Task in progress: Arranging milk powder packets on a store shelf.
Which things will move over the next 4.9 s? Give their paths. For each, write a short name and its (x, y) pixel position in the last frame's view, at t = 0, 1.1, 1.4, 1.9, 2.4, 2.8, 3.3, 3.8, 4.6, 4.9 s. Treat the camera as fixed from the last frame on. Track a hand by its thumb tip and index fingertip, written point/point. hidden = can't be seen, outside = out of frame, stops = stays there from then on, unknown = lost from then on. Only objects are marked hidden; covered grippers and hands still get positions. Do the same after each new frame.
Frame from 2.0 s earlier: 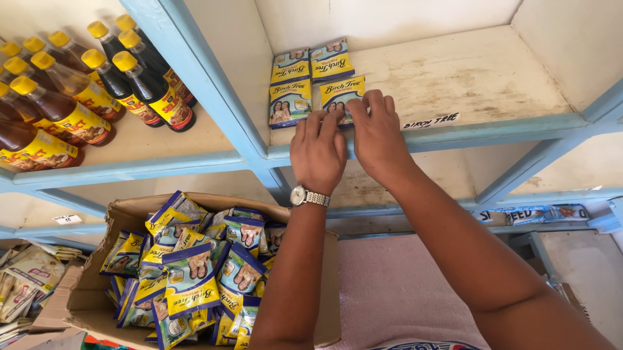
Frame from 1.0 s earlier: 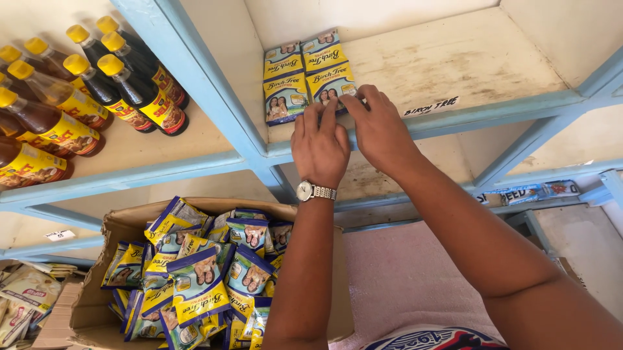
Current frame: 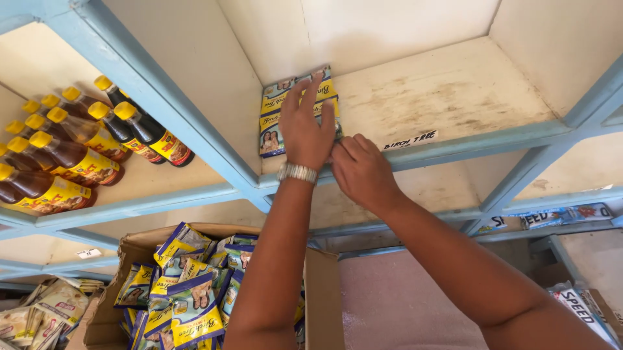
yellow and blue Birch Tree twin packet: (238, 256) hidden hidden (248, 253) (252, 244) (350, 236) (433, 250) (428, 251) (420, 232) (400, 238)
left hand: (325, 104)/(318, 78) (307, 111)/(304, 92) (277, 229)/(282, 220) (252, 266)/(249, 251) (252, 256)/(242, 237) (346, 238)/(331, 214) (411, 255)/(411, 233) (413, 258)/(407, 255) (378, 227)/(380, 219) (358, 206)/(361, 207)
right hand: (333, 161)/(336, 157) (331, 168)/(329, 163) (330, 171)/(329, 170) (336, 185)/(333, 165) (337, 245)/(329, 214) (360, 255)/(363, 212) (449, 254)/(453, 231) (453, 222)/(456, 204) (475, 224)/(475, 211) (457, 237)/(452, 236)

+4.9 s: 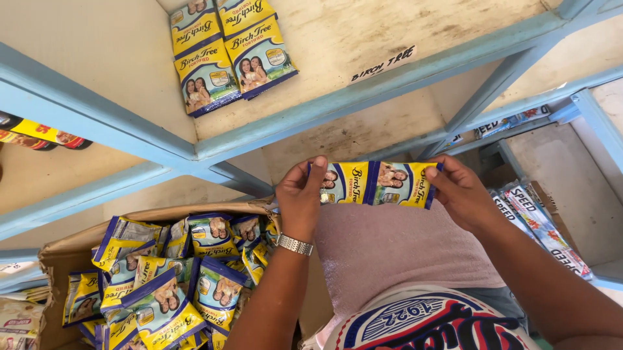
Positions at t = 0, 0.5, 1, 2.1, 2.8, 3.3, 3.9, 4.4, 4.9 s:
yellow and blue Birch Tree twin packet: (373, 183) (391, 181) (383, 178) (371, 195) (373, 190) (373, 187) (380, 152) (349, 52) outside
left hand: (321, 161)/(325, 160) (359, 200)/(353, 180) (353, 190)/(347, 178) (349, 185)/(357, 175) (346, 178)/(352, 178) (346, 180)/(348, 165) (374, 197)/(345, 141) (344, 102)/(303, 43) (307, 21)/outside
right hand: (432, 170)/(425, 170) (454, 154)/(446, 153) (440, 160)/(430, 159) (392, 205)/(383, 190) (388, 205)/(391, 157) (391, 206)/(395, 164) (409, 185)/(414, 132) (387, 89)/(394, 21) outside

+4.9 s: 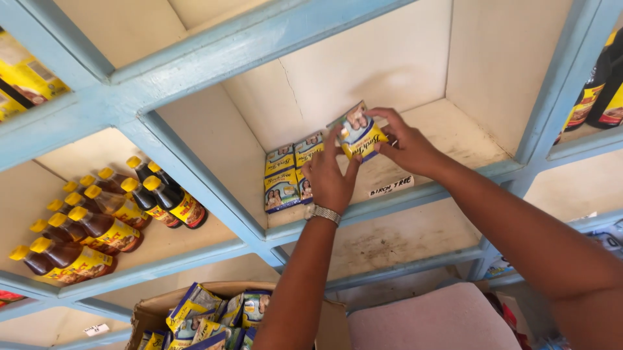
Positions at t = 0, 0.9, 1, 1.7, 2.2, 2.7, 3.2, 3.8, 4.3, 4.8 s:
yellow and blue Birch Tree twin packet: (359, 133) (361, 158) (362, 157) (357, 157) (354, 154) (349, 154) (348, 152) stops
left hand: (362, 157)/(336, 126) (357, 175)/(360, 168) (356, 175)/(359, 166) (359, 181)/(357, 162) (356, 178)/(355, 171) (355, 181)/(351, 170) (344, 182)/(350, 166) (352, 181)/(353, 166) (346, 182)/(344, 163) (341, 189)/(353, 172)
right hand: (375, 147)/(370, 112) (367, 152)/(361, 149) (364, 153)/(360, 149) (361, 159)/(356, 146) (362, 168)/(362, 153) (367, 172)/(363, 156) (366, 172)/(366, 159) (365, 165)/(361, 155) (364, 167)/(357, 154) (361, 168)/(356, 153)

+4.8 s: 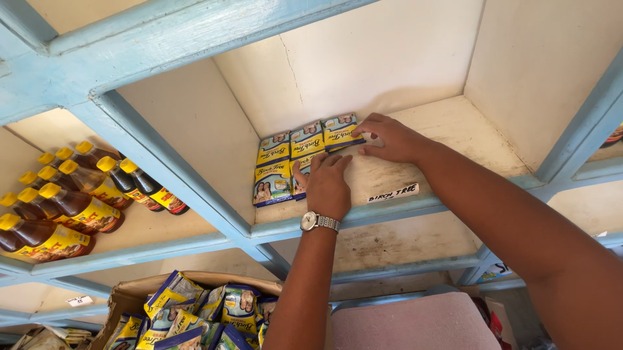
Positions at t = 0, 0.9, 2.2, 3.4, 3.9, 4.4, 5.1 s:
yellow and blue Birch Tree twin packet: hidden hidden (276, 335) (298, 295) (304, 299) (310, 299) (315, 296)
left hand: (335, 175)/(350, 158) (320, 183)/(334, 162) (273, 333)/(280, 322) (286, 324)/(288, 293) (278, 300)/(279, 287) (270, 286)/(276, 276) (269, 278)/(273, 274)
right hand: (360, 153)/(355, 136) (398, 116)/(399, 104) (310, 313)/(301, 299) (332, 281)/(323, 273) (355, 284)/(351, 283) (360, 284)/(355, 287) (362, 285)/(354, 289)

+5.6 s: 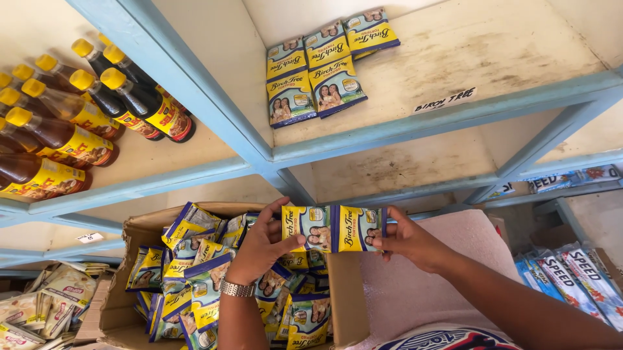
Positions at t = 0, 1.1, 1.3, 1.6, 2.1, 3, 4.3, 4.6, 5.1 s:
yellow and blue Birch Tree twin packet: (334, 228) (337, 263) (341, 269) (341, 281) (350, 237) (350, 233) (392, 179) (406, 136) (405, 82)
left hand: (302, 239)/(289, 201) (312, 239)/(319, 215) (324, 247)/(332, 224) (333, 260)/(339, 241) (311, 243)/(328, 226) (333, 248)/(334, 219) (370, 210)/(358, 175) (374, 162)/(368, 134) (375, 101)/(372, 80)
right hand: (375, 242)/(371, 217) (370, 256)/(359, 246) (366, 260)/(352, 236) (364, 270)/(344, 250) (376, 237)/(376, 224) (378, 237)/(369, 207) (417, 202)/(406, 181) (430, 158)/(417, 132) (420, 89)/(407, 66)

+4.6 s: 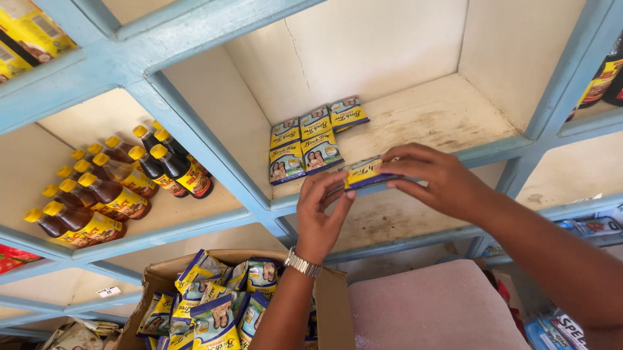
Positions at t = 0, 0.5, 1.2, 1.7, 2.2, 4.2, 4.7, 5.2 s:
yellow and blue Birch Tree twin packet: (370, 172) (371, 136) (368, 141) (361, 138) (359, 135) (355, 154) stops
yellow and blue Birch Tree milk packet: (262, 275) (262, 275) (262, 275) (262, 275) (262, 275) (262, 275) (269, 267) (273, 264)
left hand: (352, 194)/(345, 173) (352, 150)/(348, 136) (348, 158)/(354, 146) (355, 154)/(354, 148) (353, 154)/(352, 148) (330, 199)/(330, 187) (270, 265)/(265, 252) (275, 261)/(268, 248)
right hand: (391, 189)/(378, 169) (385, 141)/(374, 126) (386, 132)/(379, 126) (371, 145)/(364, 132) (376, 148)/(360, 126) unknown

